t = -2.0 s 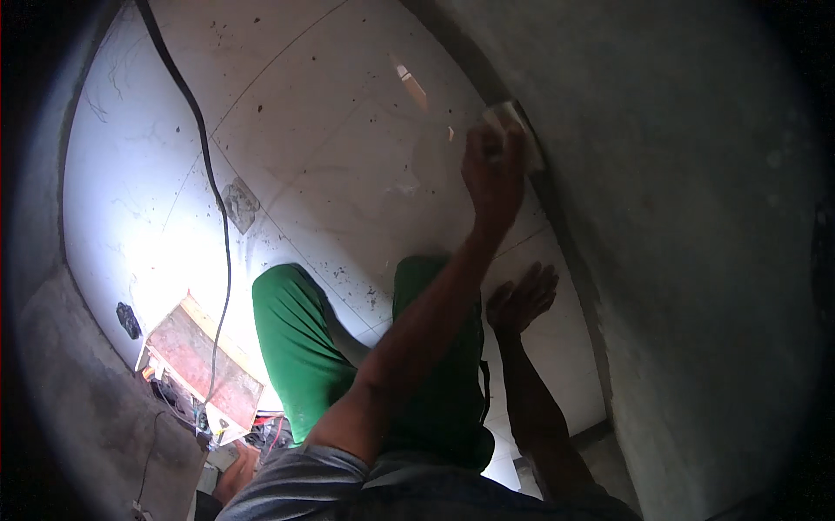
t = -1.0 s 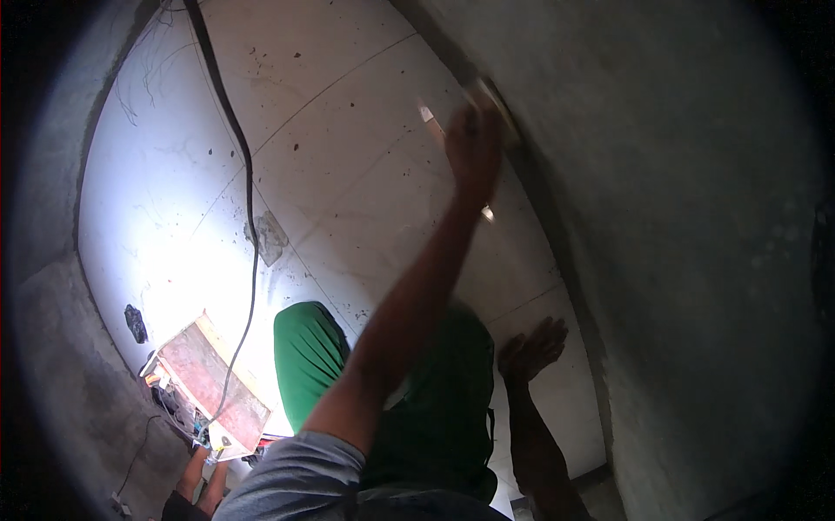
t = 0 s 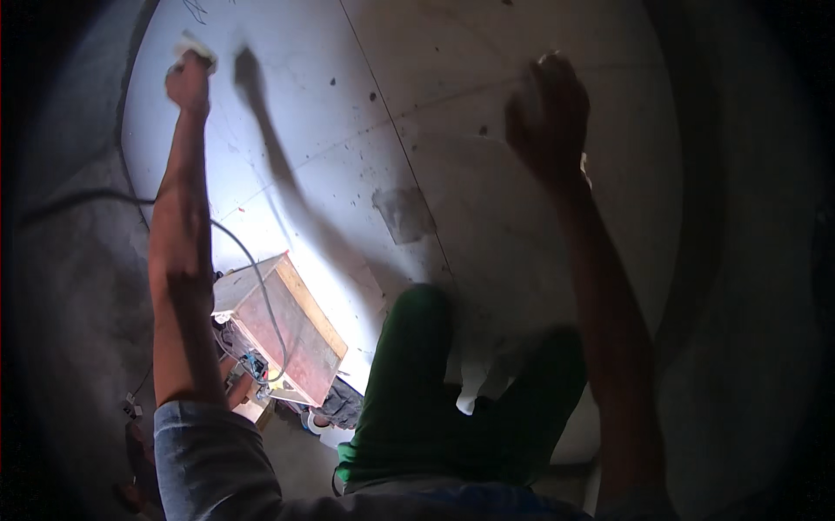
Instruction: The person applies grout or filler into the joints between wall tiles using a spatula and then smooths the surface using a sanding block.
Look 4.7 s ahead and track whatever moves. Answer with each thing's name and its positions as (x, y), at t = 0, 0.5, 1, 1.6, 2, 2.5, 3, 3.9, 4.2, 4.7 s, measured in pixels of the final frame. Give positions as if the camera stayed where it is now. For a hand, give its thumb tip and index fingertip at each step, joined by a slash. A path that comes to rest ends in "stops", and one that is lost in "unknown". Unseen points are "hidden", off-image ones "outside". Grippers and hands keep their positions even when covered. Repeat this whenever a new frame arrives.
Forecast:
yellow sanding block: (196, 51) (185, 111) hidden hidden hidden (80, 82) (76, 386) hidden hidden hidden
left hand: (192, 52)/(196, 59) (184, 111)/(192, 112) outside outside outside unknown
right hand: (516, 96)/(533, 59) (520, 31)/outside (525, 32)/(556, 6) (534, 54)/(573, 26) (540, 55)/(562, 20) (538, 60)/(566, 28) (536, 57)/(563, 25) (536, 47)/(561, 18) (533, 53)/(559, 26) (543, 58)/(561, 26)

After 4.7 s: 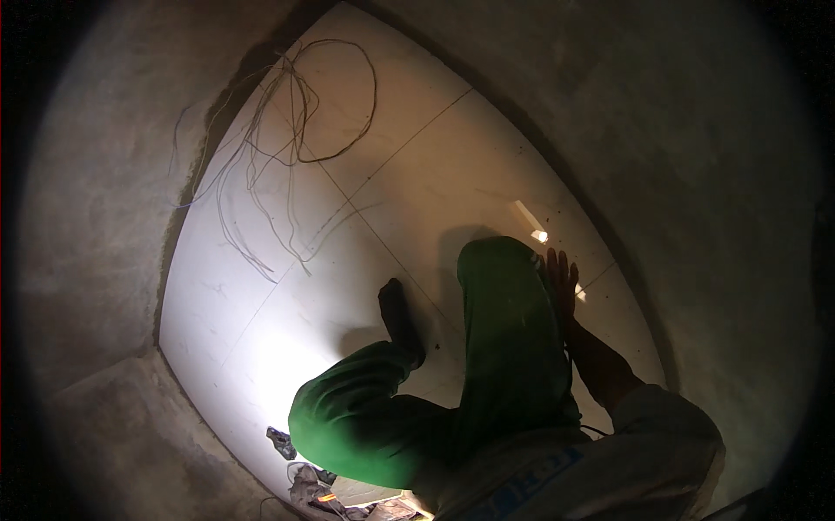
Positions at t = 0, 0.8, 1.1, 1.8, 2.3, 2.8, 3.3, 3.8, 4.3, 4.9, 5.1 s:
yellow sanding block: hidden (382, 7) (366, 83) (258, 341) (311, 238) (242, 256) (433, 94) (480, 72) (447, 101) (327, 147) (309, 162)
bundle of thin colored wires: (284, 130) (284, 130) (271, 142) (237, 243) stops
gray rag: hidden hidden hidden hidden hidden hidden hidden (500, 406) (529, 389) (539, 239) (544, 209)
left hand: (316, 435)/(319, 430) (348, 3)/(365, 22) (360, 92)/(356, 89) (249, 325)/(255, 326) (282, 228)/(292, 224) (240, 251)/(246, 247) (420, 88)/(441, 82) (476, 63)/(492, 65) (440, 91)/(455, 96) (324, 152)/(332, 142) (303, 159)/(313, 156)
right hand: (539, 279)/(543, 256) (574, 296)/(586, 279) (575, 305)/(587, 290) (576, 319)/(587, 310) (582, 324)/(592, 318) (573, 349)/(579, 346) (488, 418)/(503, 421) (488, 409)/(519, 408) (522, 389)/(524, 391) (552, 244)/(553, 225) (541, 223)/(543, 208)

